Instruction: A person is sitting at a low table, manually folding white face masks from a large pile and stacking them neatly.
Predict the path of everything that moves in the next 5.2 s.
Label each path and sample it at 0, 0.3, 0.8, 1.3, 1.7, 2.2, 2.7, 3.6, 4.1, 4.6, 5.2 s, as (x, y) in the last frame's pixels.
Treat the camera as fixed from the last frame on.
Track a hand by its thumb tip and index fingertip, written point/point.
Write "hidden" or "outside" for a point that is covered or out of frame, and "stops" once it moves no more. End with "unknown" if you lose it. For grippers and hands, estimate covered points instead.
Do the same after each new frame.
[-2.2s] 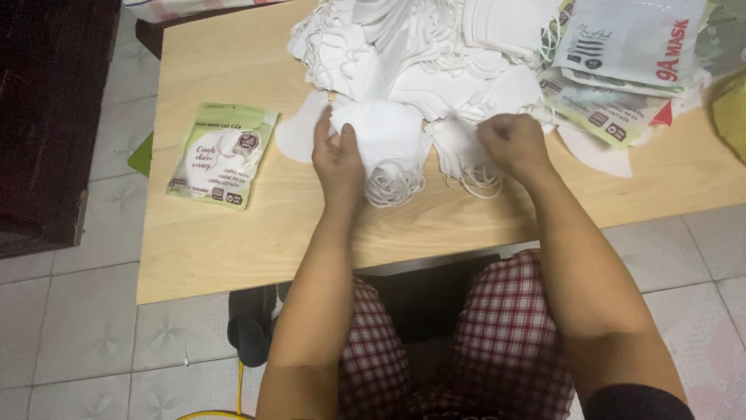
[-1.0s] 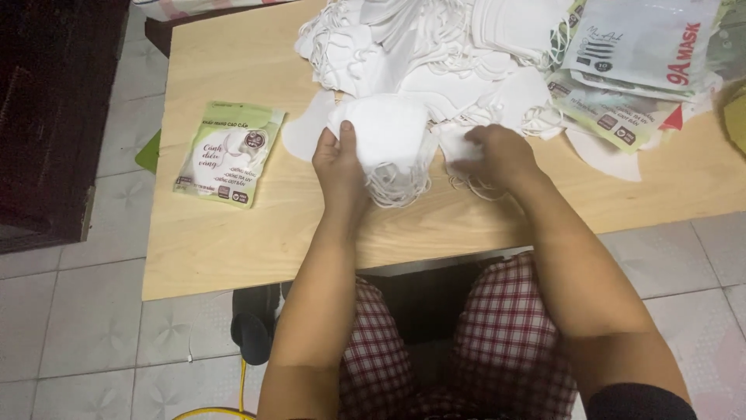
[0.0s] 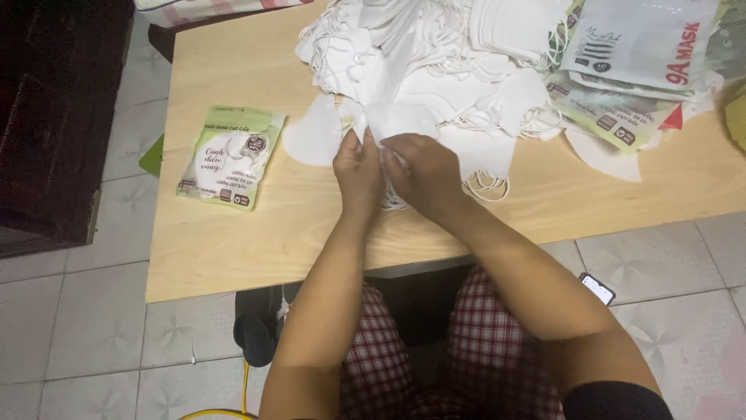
thick stack of white face masks: (399, 131) (399, 128) (391, 144) (389, 146) (391, 148) (393, 139) (392, 148) (376, 139) (397, 156) (391, 137) (398, 155)
white face mask: (480, 154) (480, 154) (455, 147) (463, 149) (394, 128) (392, 130) (383, 135) (362, 112) hidden hidden hidden
white face mask: hidden hidden hidden hidden (482, 153) (482, 153) (482, 153) (456, 157) (402, 127) (390, 129) (397, 139)
white face mask: hidden hidden hidden hidden hidden hidden hidden hidden hidden (478, 160) (459, 155)
left hand: (367, 130)/(376, 124) (360, 126)/(371, 128) (343, 127)/(346, 118) (344, 128)/(350, 122) (364, 125)/(371, 121) (355, 127)/(359, 123) (346, 131)/(357, 128) (318, 119)/(320, 114) (360, 131)/(361, 126) (370, 137)/(367, 129) (372, 142)/(379, 130)
right hand: (388, 151)/(383, 143) (376, 163)/(373, 147) (461, 176)/(466, 151) (484, 140)/(483, 134) (408, 147)/(400, 135) (381, 193)/(380, 186) (354, 222)/(347, 206) (466, 179)/(461, 166) (444, 124)/(443, 122) (387, 186)/(379, 168) (473, 176)/(471, 166)

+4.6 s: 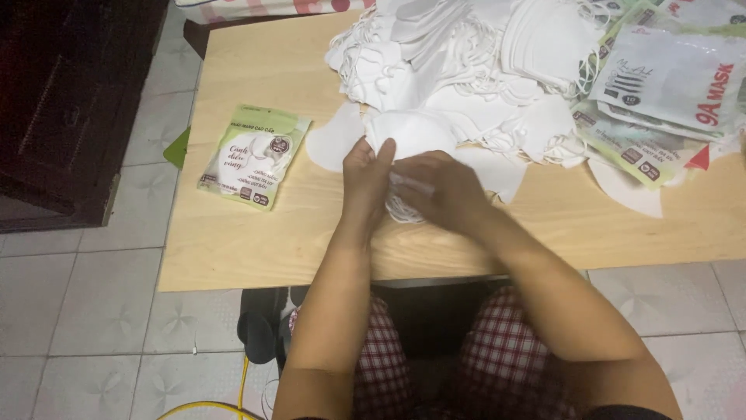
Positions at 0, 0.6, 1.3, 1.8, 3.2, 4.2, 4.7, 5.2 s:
thick stack of white face masks: (410, 142) (411, 162) (402, 155) (302, 115) (406, 108) (504, 133) stops
neat stack of white face masks: hidden hidden hidden (170, 123) (319, 151) (406, 182) (395, 174) (390, 173)
white face mask: (495, 171) (474, 165) (408, 142) hidden hidden hidden hidden hidden
white face mask: hidden hidden hidden hidden (400, 112) (419, 173) (395, 170) (390, 169)
left hand: (389, 141)/(387, 132) (391, 146)/(399, 134) (393, 135)/(395, 140) (128, 151)/(127, 164) (286, 135)/(266, 132) (375, 160)/(388, 158) (367, 163)/(373, 161) (358, 163)/(365, 160)
right hand: (403, 190)/(396, 172) (487, 186)/(484, 176) (408, 179)/(403, 166) (302, 177)/(258, 149) (412, 109)/(435, 76) (451, 159)/(456, 152) (516, 135)/(528, 128) (503, 162)/(513, 150)

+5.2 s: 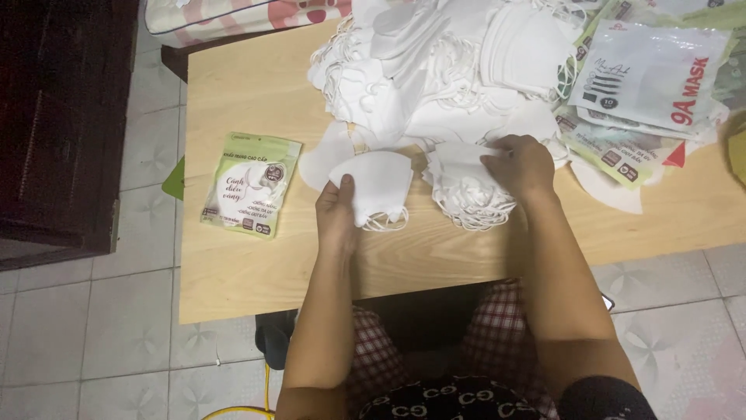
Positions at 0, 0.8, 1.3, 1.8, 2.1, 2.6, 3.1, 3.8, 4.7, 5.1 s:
neat stack of white face masks: (377, 184) (376, 187) (378, 187) (384, 197) (391, 198) (386, 192) (382, 189) (388, 193) (391, 197) (380, 190)
white face mask: (466, 167) (463, 168) (465, 162) (419, 187) (400, 193) (386, 192) (382, 189) hidden hidden hidden
white face mask: hidden hidden hidden hidden hidden (462, 171) (459, 171) (419, 187) (391, 195) (380, 188)
left hand: (344, 178)/(351, 173) (350, 182)/(334, 164) (351, 179)/(353, 173) (360, 181)/(365, 176) (365, 181)/(370, 175) (354, 182)/(358, 175) (350, 183)/(314, 157) (358, 180)/(361, 175) (365, 181)/(368, 178) (347, 181)/(346, 172)
right hand: (487, 162)/(497, 148) (484, 166)/(495, 149) (497, 163)/(499, 151) (447, 172)/(444, 164) (425, 178)/(426, 171) (479, 171)/(494, 151) (485, 167)/(489, 158) (442, 172)/(442, 165) (413, 179)/(413, 174) (479, 168)/(499, 144)

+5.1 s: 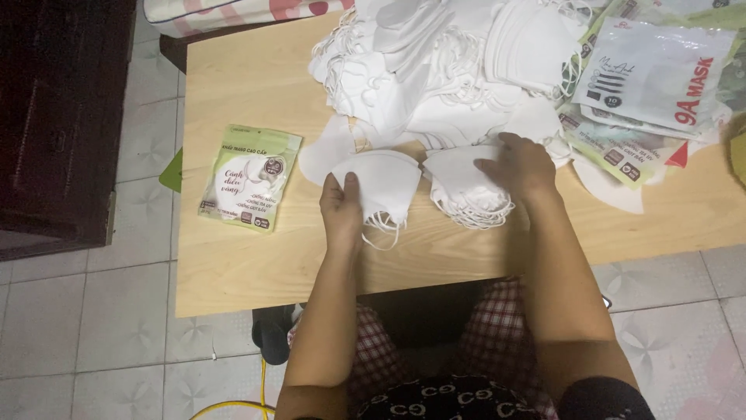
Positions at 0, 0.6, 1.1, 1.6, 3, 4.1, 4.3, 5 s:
white face mask: (464, 169) (469, 162) (465, 154) (397, 182) hidden hidden hidden hidden
white face mask: hidden hidden hidden (488, 163) (434, 165) (389, 174) stops
left hand: (349, 177)/(348, 168) (356, 179)/(358, 165) (358, 176)/(359, 164) (366, 180)/(355, 165) (362, 172)/(356, 163) (365, 179)/(363, 166) stops
right hand: (482, 166)/(502, 141) (503, 144)/(504, 135) (502, 136)/(505, 124) (425, 167)/(427, 159) (475, 143)/(479, 140) (491, 167)/(509, 150) (495, 168)/(509, 152) (505, 177)/(514, 149)

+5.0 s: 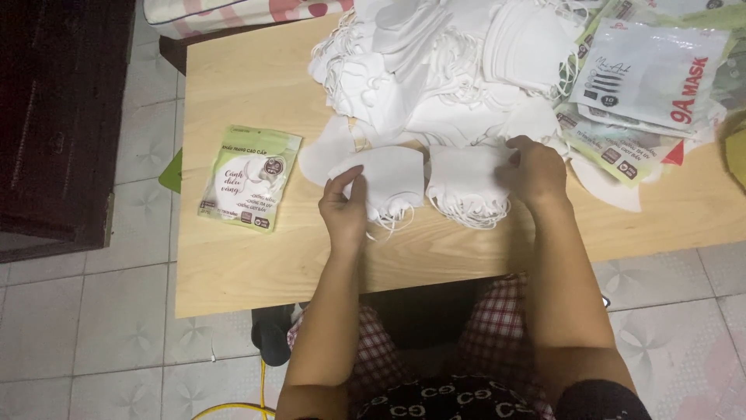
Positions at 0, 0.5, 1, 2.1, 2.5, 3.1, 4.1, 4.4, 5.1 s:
neat stack of white face masks: (389, 183) (389, 183) (398, 196) (400, 188) (397, 188) (395, 187) (390, 187) (395, 186) (398, 192)
white face mask: (466, 168) (472, 160) (416, 178) (400, 182) (397, 182) (395, 181) (390, 181) hidden hidden
white face mask: hidden hidden hidden (463, 170) (462, 169) (463, 169) (469, 158) (453, 175) (398, 189)
left hand: (362, 178)/(361, 165) (362, 177)/(361, 164) (386, 177)/(378, 173) (371, 182)/(370, 168) (371, 182)/(369, 166) (368, 181)/(367, 167) (365, 180)/(363, 166) (370, 177)/(366, 167) (374, 180)/(357, 157)
right hand: (504, 177)/(513, 148) (518, 142)/(517, 137) (457, 160)/(455, 152) (493, 178)/(499, 159) (495, 176)/(496, 165) (495, 177)/(498, 163) (507, 162)/(503, 152) (485, 179)/(476, 170) (467, 166)/(467, 148)

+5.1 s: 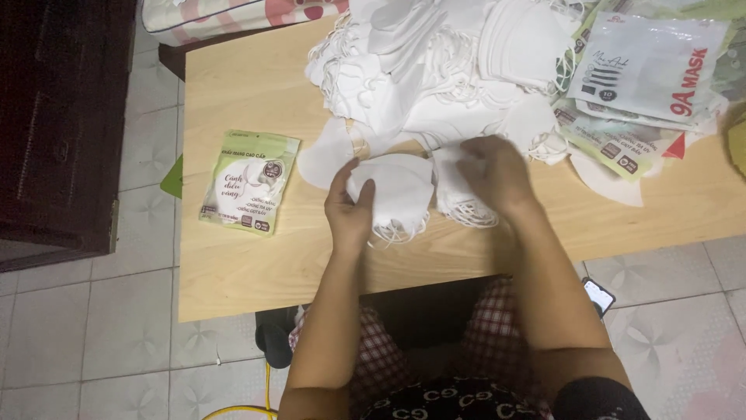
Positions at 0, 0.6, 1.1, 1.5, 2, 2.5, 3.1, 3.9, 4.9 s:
neat stack of white face masks: (396, 192) (394, 191) (391, 189) (398, 196) (398, 193) (399, 191) (395, 199) (335, 188) (375, 179)
white face mask: (452, 171) (461, 171) (471, 165) (410, 182) (401, 182) (403, 180) (395, 195) hidden hidden
left hand: (372, 181)/(354, 159) (369, 181)/(371, 170) (366, 181)/(366, 169) (367, 176)/(376, 173) (357, 179)/(363, 177) (360, 176)/(368, 177) (377, 185)/(371, 176) (292, 145)/(307, 154) (361, 214)/(363, 127)
right hand: (465, 165)/(465, 147) (485, 176)/(497, 155) (498, 153)/(497, 146) (434, 167)/(432, 163) (432, 169)/(432, 159) (440, 164)/(438, 156) (417, 179)/(415, 169) (356, 199)/(358, 165) (397, 196)/(392, 184)

